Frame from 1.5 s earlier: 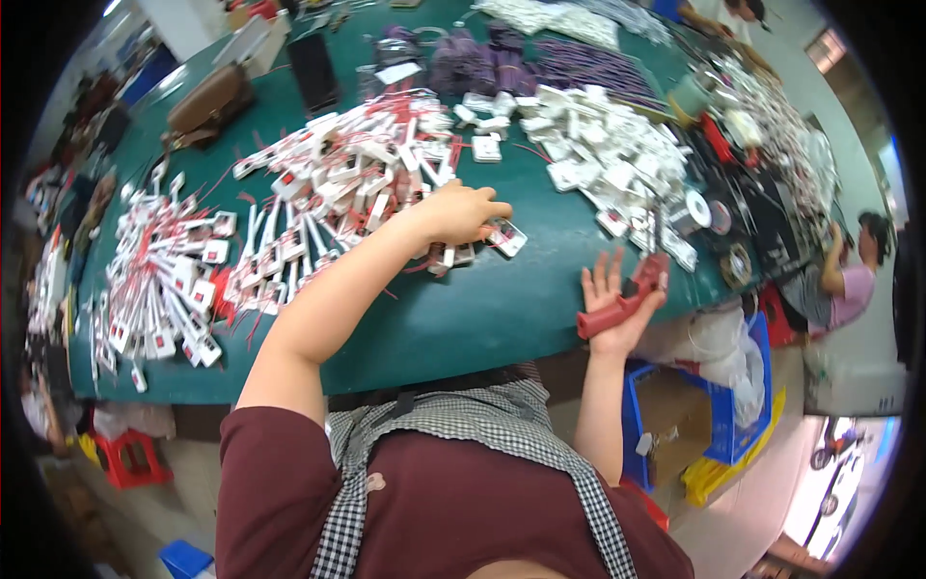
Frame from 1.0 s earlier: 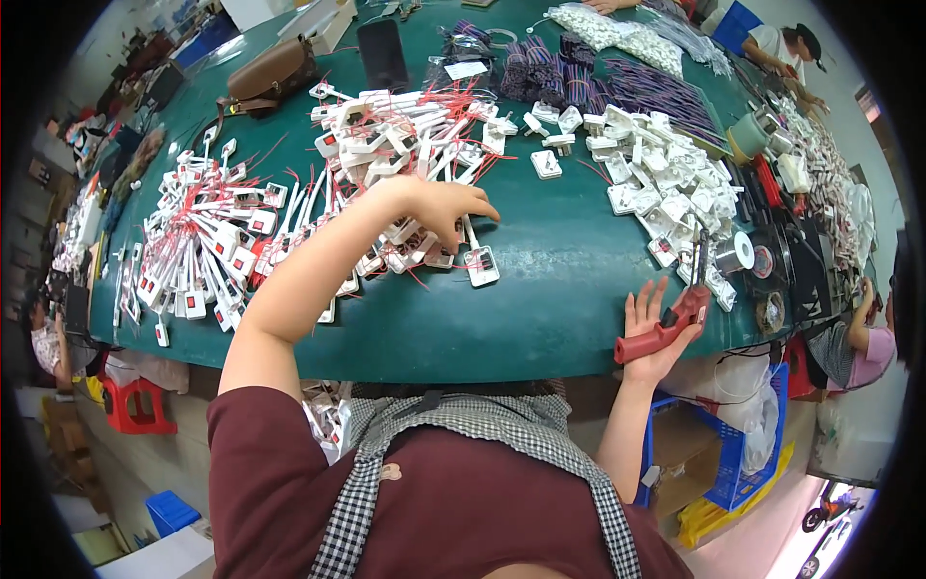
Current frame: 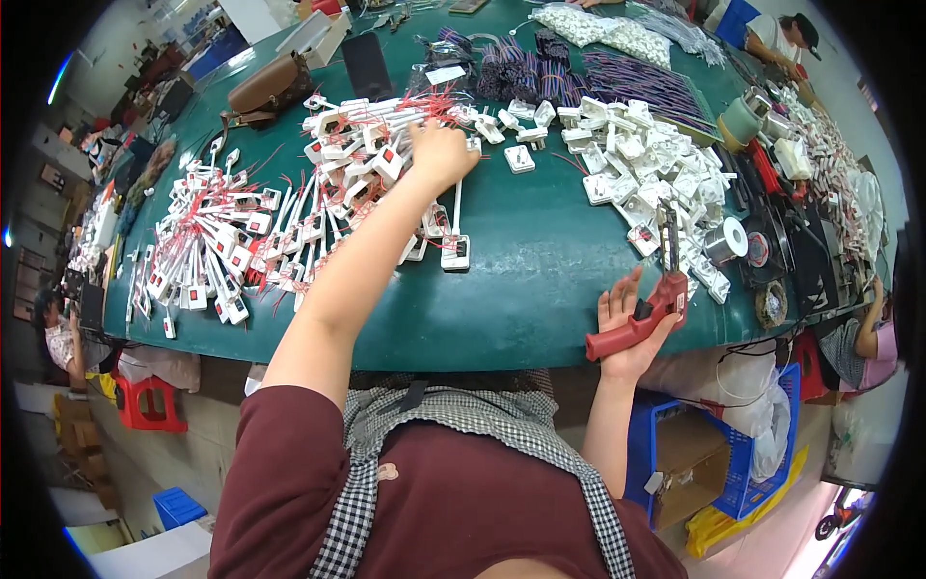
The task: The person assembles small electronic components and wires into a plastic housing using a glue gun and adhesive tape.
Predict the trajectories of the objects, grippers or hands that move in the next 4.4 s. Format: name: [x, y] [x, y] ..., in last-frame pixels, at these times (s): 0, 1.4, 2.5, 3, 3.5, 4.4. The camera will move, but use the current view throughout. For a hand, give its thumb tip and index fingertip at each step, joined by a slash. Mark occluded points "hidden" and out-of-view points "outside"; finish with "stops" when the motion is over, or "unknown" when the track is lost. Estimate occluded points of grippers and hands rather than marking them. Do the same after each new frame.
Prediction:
red soldering gun: [651, 316] [663, 305] [583, 268] [506, 214] [515, 205] [668, 297]
heap of white stemmed housings with red wires: [369, 174] [369, 174] [362, 192] [380, 187] [392, 197] [416, 155]
white stemmed housing with red switch: [454, 252] [454, 252] [454, 252] [454, 252] [463, 223] [569, 213]
left hand: [460, 147]/[455, 139] [301, 193]/[279, 191] [324, 198]/[311, 183] [369, 211]/[358, 180] [384, 205]/[390, 204] [343, 211]/[352, 190]
right hand: [679, 319]/[658, 279] [687, 306]/[677, 267] [619, 256]/[586, 214] [526, 185]/[503, 167] [537, 175]/[508, 157] [700, 296]/[675, 257]

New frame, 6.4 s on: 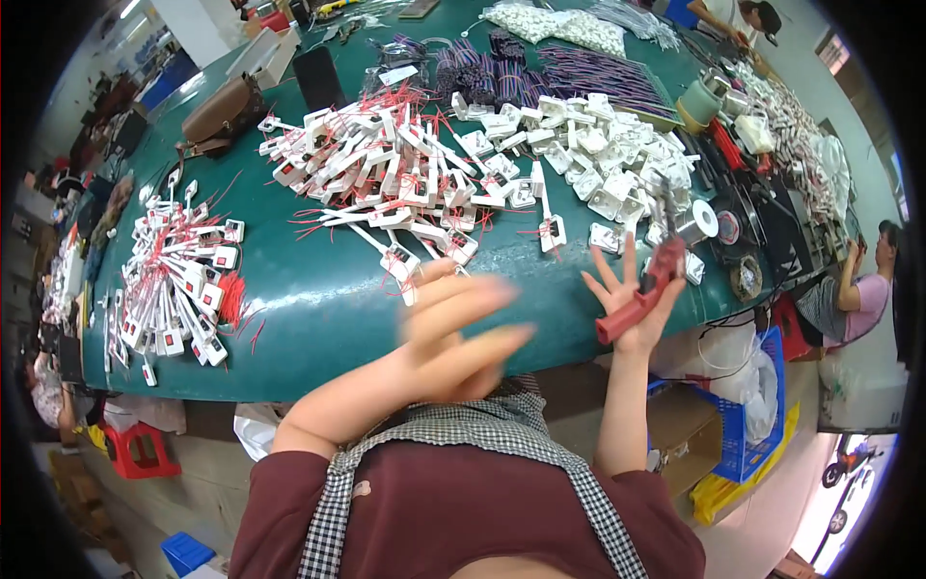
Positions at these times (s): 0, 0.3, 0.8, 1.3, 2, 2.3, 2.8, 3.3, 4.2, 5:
red soldering gun: [650, 289] [723, 300] [725, 378] [717, 411] [664, 264] [689, 276] [579, 299] [561, 293] [551, 274] [641, 233]
white spool of solder wire: [697, 221] [697, 221] [697, 221] [700, 215] [497, 317] [498, 318] [500, 327] stops
white plastic plug housing: [606, 239] [606, 239] [606, 239] [606, 239] [619, 276] [624, 291] [491, 319] [497, 308] [500, 307] [494, 319]
left hand: [503, 336]/[519, 332] [557, 267]/[572, 250] [697, 234]/[714, 195] [703, 229]/[716, 204] [506, 336]/[518, 299] [500, 343]/[497, 286] [481, 314]/[485, 302] [488, 295]/[491, 285] [491, 295]/[494, 286] [262, 97]/[267, 97]
right hand: [688, 284]/[662, 242] [755, 301]/[734, 260] [748, 386]/[739, 344] [737, 419]/[731, 383] [663, 287]/[680, 248] [645, 298]/[709, 252] [528, 328]/[607, 264] [515, 330]/[577, 252] [517, 325]/[558, 231] [639, 244]/[621, 197]

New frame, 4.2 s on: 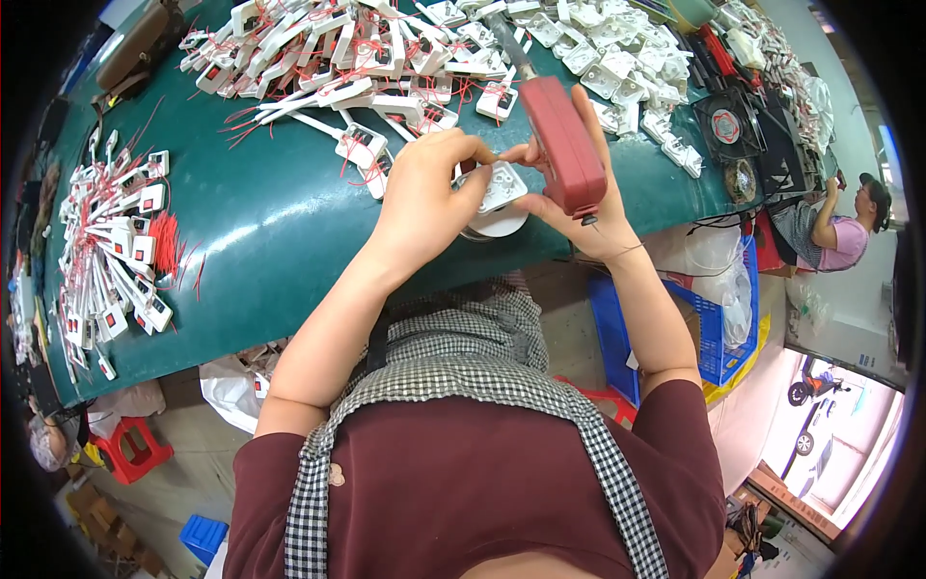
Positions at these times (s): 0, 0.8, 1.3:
red soldering gun: [561, 142] [667, 104] [535, 16]
left hand: [481, 172]/[484, 161] [174, 1]/[180, 4] [293, 18]/[291, 10]
right hand: [520, 207]/[567, 92] [670, 115]/[636, 65] outside

